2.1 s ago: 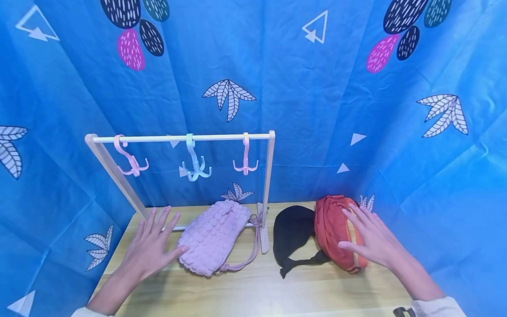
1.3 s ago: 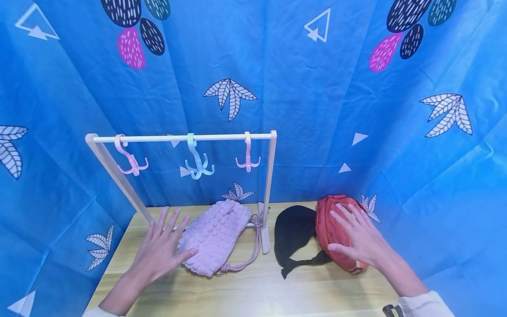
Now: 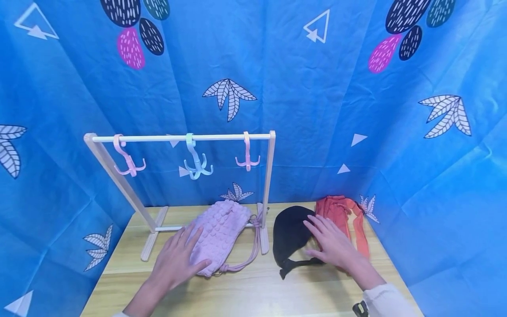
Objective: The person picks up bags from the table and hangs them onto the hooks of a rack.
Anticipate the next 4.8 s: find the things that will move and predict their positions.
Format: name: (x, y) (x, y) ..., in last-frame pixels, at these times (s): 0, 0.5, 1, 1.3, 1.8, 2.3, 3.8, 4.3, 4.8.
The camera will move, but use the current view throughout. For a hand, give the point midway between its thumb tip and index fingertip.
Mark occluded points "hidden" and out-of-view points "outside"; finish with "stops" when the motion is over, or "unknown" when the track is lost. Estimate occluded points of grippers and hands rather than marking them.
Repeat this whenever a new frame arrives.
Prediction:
left hand: (202, 245) (208, 247) (214, 250) (218, 254) (222, 256) (231, 258) (242, 261) (242, 264) (240, 267)
right hand: (302, 238) (292, 240) (283, 240) (278, 241) (272, 245) (264, 245) (250, 248) stops

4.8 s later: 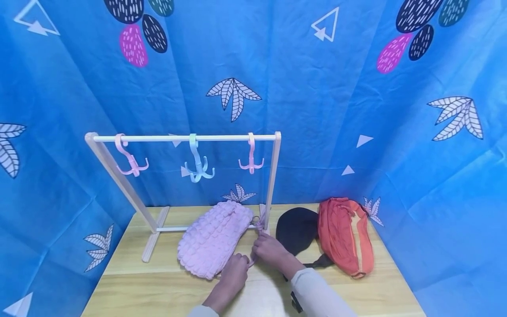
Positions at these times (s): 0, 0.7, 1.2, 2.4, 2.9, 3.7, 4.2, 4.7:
left hand: (242, 269) (241, 274) (243, 272) (241, 267) (241, 265) (236, 259) (227, 256) (216, 249)
right hand: (253, 253) (251, 253) (251, 254) (250, 256) (250, 252) (250, 242) (247, 239) (244, 236)

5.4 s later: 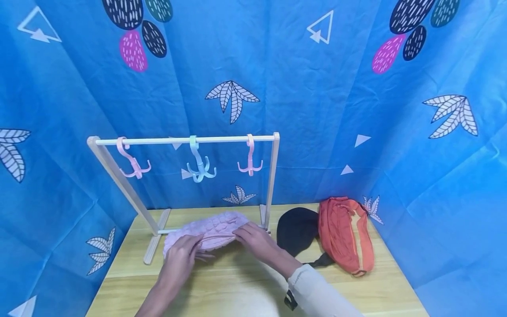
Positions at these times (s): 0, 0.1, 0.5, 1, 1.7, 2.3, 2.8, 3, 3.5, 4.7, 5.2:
lilac quilted handbag: (206, 234) (206, 233) (204, 233) (203, 233) (196, 245) (190, 255) (181, 243) (177, 241) (169, 232) (153, 222) (151, 221)
left hand: (198, 241) (195, 238) (189, 235) (180, 233) (166, 226) (154, 215) (144, 206) (138, 201) (123, 192) (104, 172) (103, 168)
right hand: (231, 237) (229, 236) (228, 236) (225, 230) (218, 228) (208, 222) (200, 212) (195, 209) (183, 203) (168, 190) (167, 183)

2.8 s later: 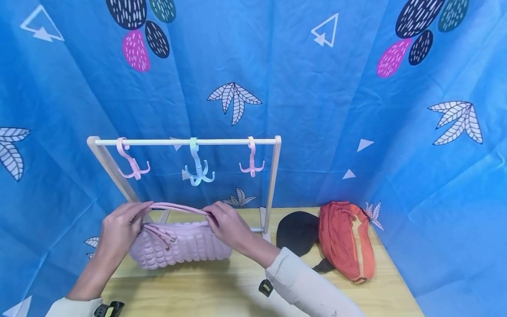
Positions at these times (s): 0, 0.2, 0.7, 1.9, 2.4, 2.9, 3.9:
lilac quilted handbag: (181, 245) (177, 242) (168, 234) (152, 223) (151, 222) (151, 224) (153, 227)
left hand: (144, 207) (138, 202) (123, 192) (104, 171) (104, 168) (105, 168) (111, 173)
right hand: (200, 214) (195, 211) (183, 204) (168, 191) (167, 185) stops

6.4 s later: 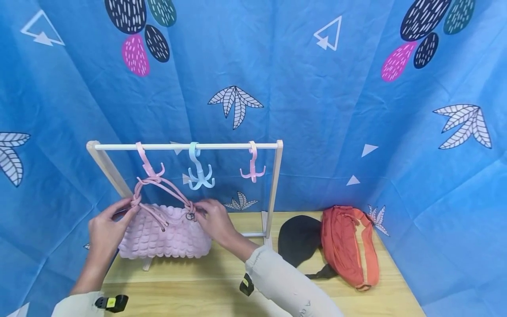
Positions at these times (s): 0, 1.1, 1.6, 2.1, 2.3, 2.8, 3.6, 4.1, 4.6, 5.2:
left hand: (130, 204) (124, 214) (138, 219) (155, 226) (163, 228) (183, 236) (215, 243) (229, 249) (249, 253) (269, 261)
right hand: (190, 209) (218, 226) (243, 235) (263, 246) (270, 250) (286, 255) (301, 264) (306, 270) (312, 275) (315, 275)

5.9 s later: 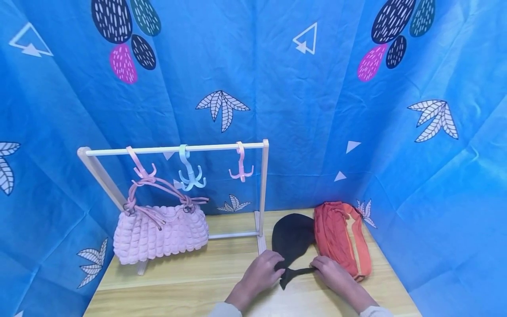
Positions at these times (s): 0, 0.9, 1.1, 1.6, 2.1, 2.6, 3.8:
left hand: (282, 266) (288, 275) (289, 274) (287, 272) (287, 271) (288, 269) (278, 258)
right hand: (310, 270) (308, 273) (306, 272) (301, 271) (300, 272) (300, 270) (296, 268)

